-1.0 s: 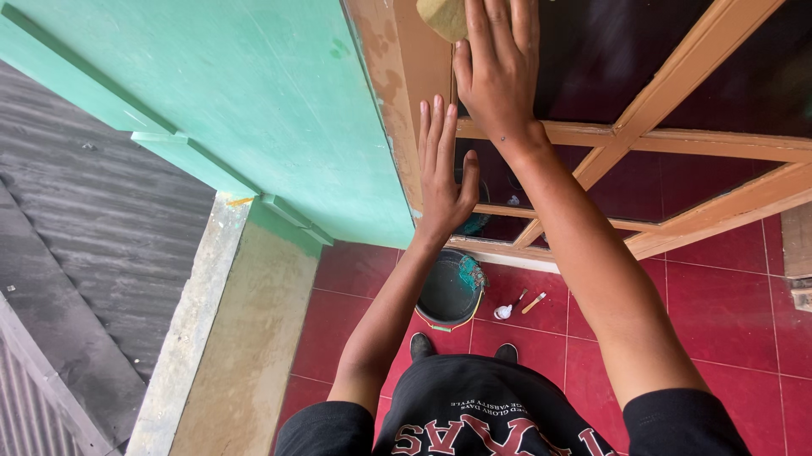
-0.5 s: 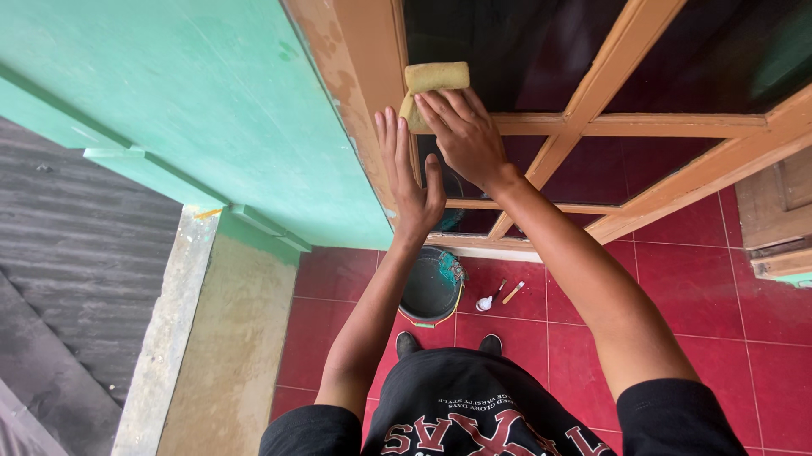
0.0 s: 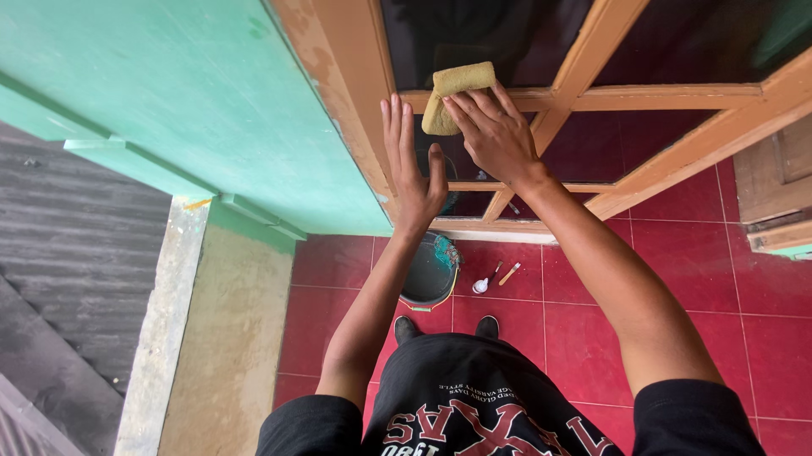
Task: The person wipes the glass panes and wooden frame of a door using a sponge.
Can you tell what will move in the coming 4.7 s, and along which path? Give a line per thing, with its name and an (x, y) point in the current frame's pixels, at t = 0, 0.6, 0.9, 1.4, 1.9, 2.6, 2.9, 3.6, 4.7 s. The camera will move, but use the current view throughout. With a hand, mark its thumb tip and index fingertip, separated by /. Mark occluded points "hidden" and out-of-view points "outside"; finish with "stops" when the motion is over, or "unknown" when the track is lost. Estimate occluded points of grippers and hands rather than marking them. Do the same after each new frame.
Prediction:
folded yellow sponge cloth: (457, 92) (526, 91) (470, 77) (433, 41) outside outside outside (544, 98) outside
left hand: (431, 143)/(407, 104) (455, 152)/(435, 114) (434, 143)/(409, 107) (423, 133)/(395, 94) (423, 120)/(395, 77) (456, 119)/(439, 73) (458, 126)/(445, 80) (463, 141)/(450, 98) (441, 138)/(424, 93)
right hand: (469, 128)/(447, 96) (519, 134)/(512, 98) (471, 117)/(455, 83) (450, 87)/(421, 51) outside outside outside (540, 131)/(535, 100) (537, 24)/outside

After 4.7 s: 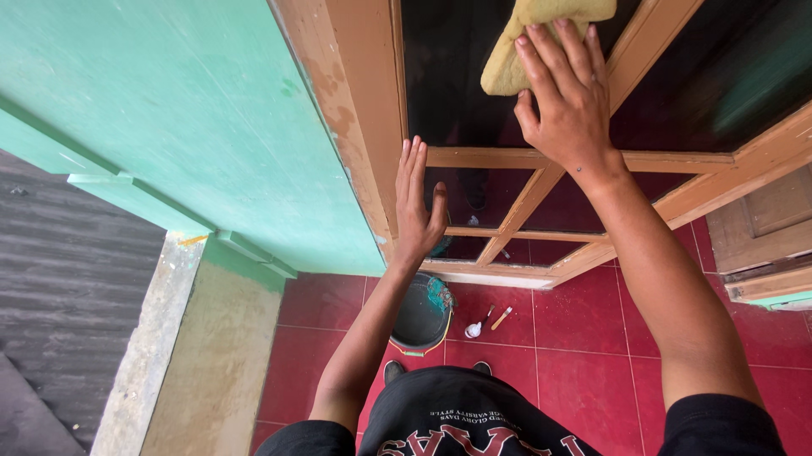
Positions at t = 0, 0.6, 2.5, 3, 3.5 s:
folded yellow sponge cloth: (539, 28) (488, 122) (450, 30) (480, 134) (470, 139)
left hand: (436, 185)/(422, 144) (428, 182)/(412, 143) (392, 176)/(384, 130) (421, 206)/(411, 162) (432, 214)/(422, 176)
right hand: (526, 87)/(522, 45) (488, 159)/(475, 129) (481, 46)/(472, 25) (483, 165)/(477, 156) (480, 165)/(458, 145)

